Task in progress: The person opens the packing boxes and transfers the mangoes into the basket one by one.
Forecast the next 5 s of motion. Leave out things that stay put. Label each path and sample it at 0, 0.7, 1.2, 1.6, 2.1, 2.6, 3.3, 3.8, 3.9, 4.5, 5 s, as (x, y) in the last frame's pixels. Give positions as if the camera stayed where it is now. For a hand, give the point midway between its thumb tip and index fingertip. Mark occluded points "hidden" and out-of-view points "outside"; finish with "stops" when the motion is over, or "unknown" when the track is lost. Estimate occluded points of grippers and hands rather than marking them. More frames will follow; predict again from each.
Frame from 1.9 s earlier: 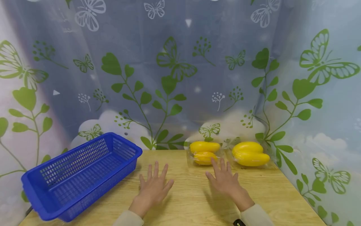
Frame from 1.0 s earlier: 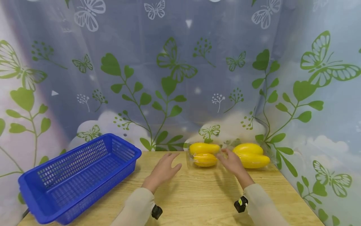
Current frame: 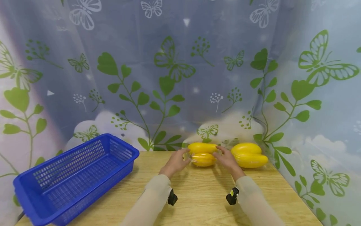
clear plastic clamshell box: (202, 156) (202, 157) (199, 160) (197, 162) (193, 165) (191, 168) (190, 170) stops
long yellow mango: (202, 148) (202, 149) (198, 152) (196, 154) (193, 157) (191, 160) (189, 162) stops
small orange-yellow mango: (203, 159) (202, 161) (199, 164) (197, 167) (194, 171) (192, 173) (190, 176) stops
left hand: (190, 152) (190, 155) (186, 158) (184, 161) (180, 164) (179, 167) (176, 171) (175, 171) (175, 171) (177, 169) (179, 170)
right hand: (213, 147) (212, 150) (209, 154) (207, 156) (205, 159) (204, 162) (203, 165) (202, 166) (202, 166) (201, 166) (199, 168)

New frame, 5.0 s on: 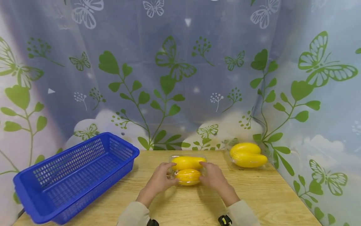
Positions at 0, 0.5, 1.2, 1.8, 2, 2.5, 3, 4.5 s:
right hand: (199, 167) (198, 167) (200, 171) (200, 171) (200, 170) (201, 170) (202, 169) (207, 166)

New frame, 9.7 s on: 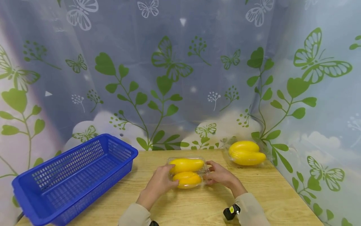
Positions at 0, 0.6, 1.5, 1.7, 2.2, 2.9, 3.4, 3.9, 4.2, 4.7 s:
left hand: (177, 170) (176, 171) (173, 172) (173, 171) (173, 168) (172, 161) (170, 155) (171, 158) (172, 161) (175, 166)

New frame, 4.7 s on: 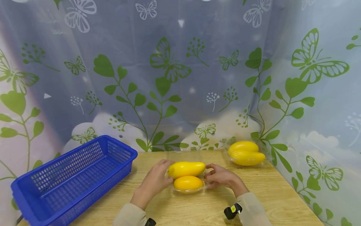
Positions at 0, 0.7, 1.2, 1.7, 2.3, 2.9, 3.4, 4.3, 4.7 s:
left hand: (174, 167) (177, 169) (177, 169) (179, 173) (181, 172) (182, 167) (183, 165) (186, 167) (187, 167)

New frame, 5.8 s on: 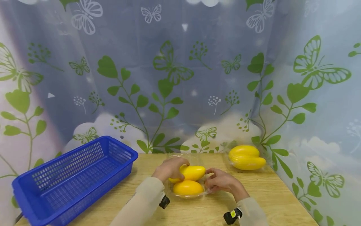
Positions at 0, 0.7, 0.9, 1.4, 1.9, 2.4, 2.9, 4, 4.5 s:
long yellow mango: (188, 173) (187, 172) (186, 172) (186, 171) (185, 171) (181, 170) (176, 169) (164, 164) (160, 161)
left hand: (186, 169) (186, 168) (186, 167) (185, 166) (184, 166) (181, 165) (177, 163) (165, 159) (161, 156)

